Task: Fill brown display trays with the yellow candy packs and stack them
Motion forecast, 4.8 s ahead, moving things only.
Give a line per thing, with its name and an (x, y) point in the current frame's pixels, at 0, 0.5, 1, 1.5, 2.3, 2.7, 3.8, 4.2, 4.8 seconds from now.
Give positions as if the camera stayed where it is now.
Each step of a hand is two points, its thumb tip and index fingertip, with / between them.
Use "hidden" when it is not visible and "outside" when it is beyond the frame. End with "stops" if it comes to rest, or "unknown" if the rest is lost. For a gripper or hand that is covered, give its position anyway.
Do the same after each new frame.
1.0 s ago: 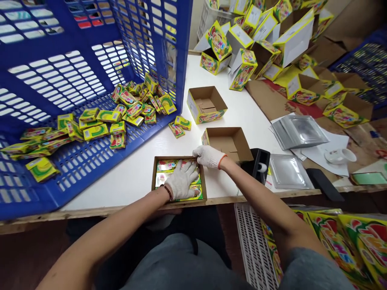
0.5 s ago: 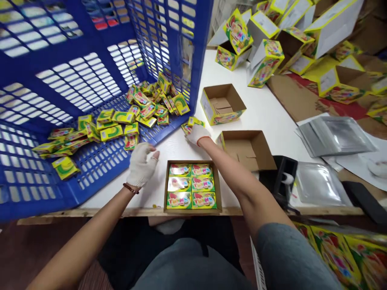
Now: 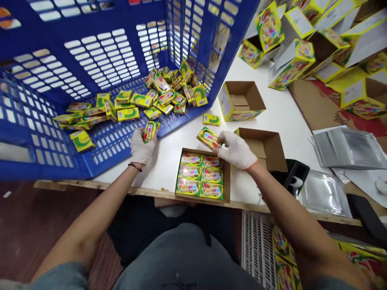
yellow candy pack: (209, 140) (194, 180) (188, 189) stops
yellow candy pack: (151, 131) (170, 161) (175, 166) (195, 171) (188, 173) stops
yellow candy pack: (152, 113) (152, 113) (152, 113) (152, 113) (150, 118) (182, 134) (186, 161) stops
yellow candy pack: (128, 114) (128, 114) (128, 114) (128, 114) (128, 114) (128, 114) (128, 114) (128, 114) (164, 141)
left hand: (155, 139)/(145, 131) (165, 164)/(170, 164) (171, 170)/(176, 169) (186, 178)/(193, 158) (154, 123)/(146, 111) (185, 148)/(175, 116) (180, 165)/(186, 157) (150, 132)/(142, 119) unknown
right hand: (211, 151)/(216, 146) (201, 178)/(189, 174) (196, 190)/(193, 188) (199, 166)/(196, 162) (194, 165)/(191, 167) (196, 150)/(189, 154) (192, 174)/(190, 160) (187, 184)/(184, 168) (186, 177)/(185, 165)

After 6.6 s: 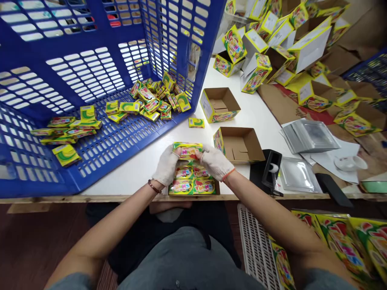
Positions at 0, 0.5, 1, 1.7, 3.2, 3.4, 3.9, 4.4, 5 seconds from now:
yellow candy pack: (188, 151) (203, 173) hidden hidden (204, 172) (204, 172) (204, 172) (204, 172) hidden
yellow candy pack: hidden (154, 115) (145, 110) (152, 138) (205, 157) (204, 158) (203, 159) stops
yellow candy pack: (196, 122) (196, 122) (196, 122) (196, 122) (196, 122) (196, 122) (193, 123) (198, 130) (179, 186)
yellow candy pack: (129, 106) (129, 106) (129, 106) (129, 106) (129, 106) (129, 106) (129, 106) (141, 132) (151, 150)
left hand: (182, 147)/(183, 147) (179, 155)/(179, 149) (161, 126)/(158, 117) (160, 140)/(149, 129) (198, 168)/(202, 162) (210, 177)/(213, 160) (206, 173)/(204, 166) (147, 141)/(146, 131) (141, 154)/(135, 142)
right hand: (195, 154)/(192, 153) (198, 169)/(190, 164) (200, 181)/(192, 171) (191, 176)/(191, 159) (210, 149)/(204, 144) (212, 151)/(205, 150) (198, 130)/(194, 124) (195, 134)/(195, 122) (187, 201)/(181, 181)

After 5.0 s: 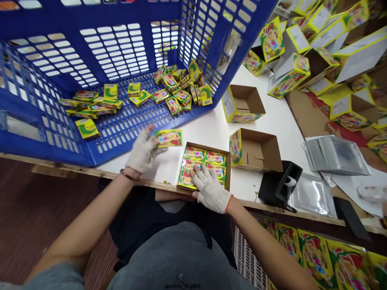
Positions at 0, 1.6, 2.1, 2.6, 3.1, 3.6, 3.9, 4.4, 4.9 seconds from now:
yellow candy pack: (169, 138) (189, 166) stops
yellow candy pack: (140, 98) (200, 138) (189, 151) stops
yellow candy pack: (108, 102) (108, 102) (117, 101) (151, 127) (191, 158) hidden hidden hidden hidden
yellow candy pack: hidden hidden hidden hidden (130, 111) (126, 109) (145, 108) (217, 173) (212, 171)
yellow candy pack: hidden hidden hidden (120, 108) (113, 124) (113, 124) (113, 124) (113, 124) (123, 128)
left hand: (158, 140)/(154, 127) (191, 144)/(191, 150) (129, 102)/(115, 100) (129, 113)/(120, 105) (191, 164)/(193, 154) (153, 124)/(148, 121) (150, 117)/(143, 113) (164, 132)/(158, 126) (131, 133)/(121, 127)
right hand: (194, 195)/(191, 174) (202, 135)/(197, 134) (191, 153)/(185, 147) (196, 154)/(189, 148) (197, 160)/(191, 153) (187, 173)/(188, 154) (195, 164)/(193, 151) (212, 168)/(205, 163) (206, 177)/(207, 179)

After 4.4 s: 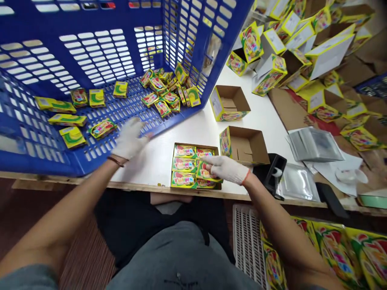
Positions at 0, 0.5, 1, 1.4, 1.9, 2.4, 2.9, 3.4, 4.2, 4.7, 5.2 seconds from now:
yellow candy pack: (103, 128) (111, 134) (200, 148) (210, 151) (201, 155) (202, 152) hidden hidden hidden hidden hidden
yellow candy pack: (162, 107) (162, 107) (162, 107) (162, 107) (161, 107) (170, 112) (189, 153) (187, 153) (183, 153) stops
yellow candy pack: hidden hidden hidden hidden hidden (172, 95) (172, 95) (172, 95) (166, 97) (190, 164) (178, 182)
left hand: (154, 135)/(147, 129) (120, 138)/(109, 133) (193, 158)/(195, 140) (200, 156)/(196, 133) (166, 117)/(161, 108) (170, 122)/(172, 113) (191, 158)/(193, 147) (193, 153)/(196, 143) (167, 103)/(167, 100) (151, 145)/(145, 133) (104, 133)/(99, 136)
right hand: (203, 167)/(197, 162) (198, 176)/(200, 178) (193, 150)/(196, 139) (208, 153)/(204, 147) (197, 162)/(197, 160) (204, 146)/(201, 144) (208, 149)/(203, 149) (203, 156)/(202, 142) (193, 167)/(193, 156) (192, 160)/(190, 150) (176, 177)/(177, 179)

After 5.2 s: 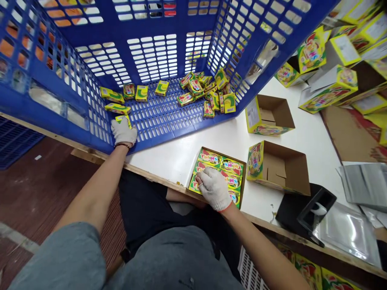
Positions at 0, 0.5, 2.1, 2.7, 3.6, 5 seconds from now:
yellow candy pack: (123, 122) (196, 154) hidden hidden hidden hidden
yellow candy pack: (185, 98) (185, 98) (171, 113) (205, 157) hidden hidden
yellow candy pack: hidden hidden (183, 98) (183, 98) hidden (211, 154)
left hand: (143, 122)/(137, 124) (190, 145)/(190, 151) (167, 111)/(164, 105) (180, 123)/(179, 118) unknown
right hand: (198, 177)/(198, 180) (209, 157)/(211, 144) (217, 161)/(211, 157) (209, 151)/(203, 150) (205, 153)/(200, 149) (234, 183)/(228, 184)

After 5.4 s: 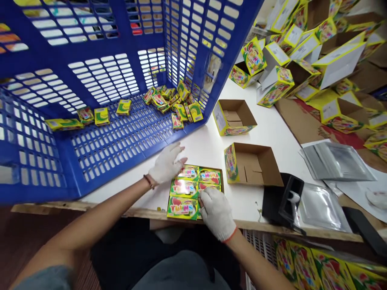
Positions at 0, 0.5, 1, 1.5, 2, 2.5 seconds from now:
yellow candy pack: (177, 121) (180, 120) (215, 178) (207, 185) (210, 189) (210, 189)
yellow candy pack: hidden hidden (198, 146) (195, 145) (216, 154) (205, 173)
left hand: (184, 159)/(184, 150) (179, 131)/(175, 122) unknown
right hand: (203, 201)/(200, 201) (205, 198)/(199, 198) (217, 172)/(211, 169) (208, 186)/(204, 181) (218, 155)/(213, 149) (204, 169)/(200, 164)

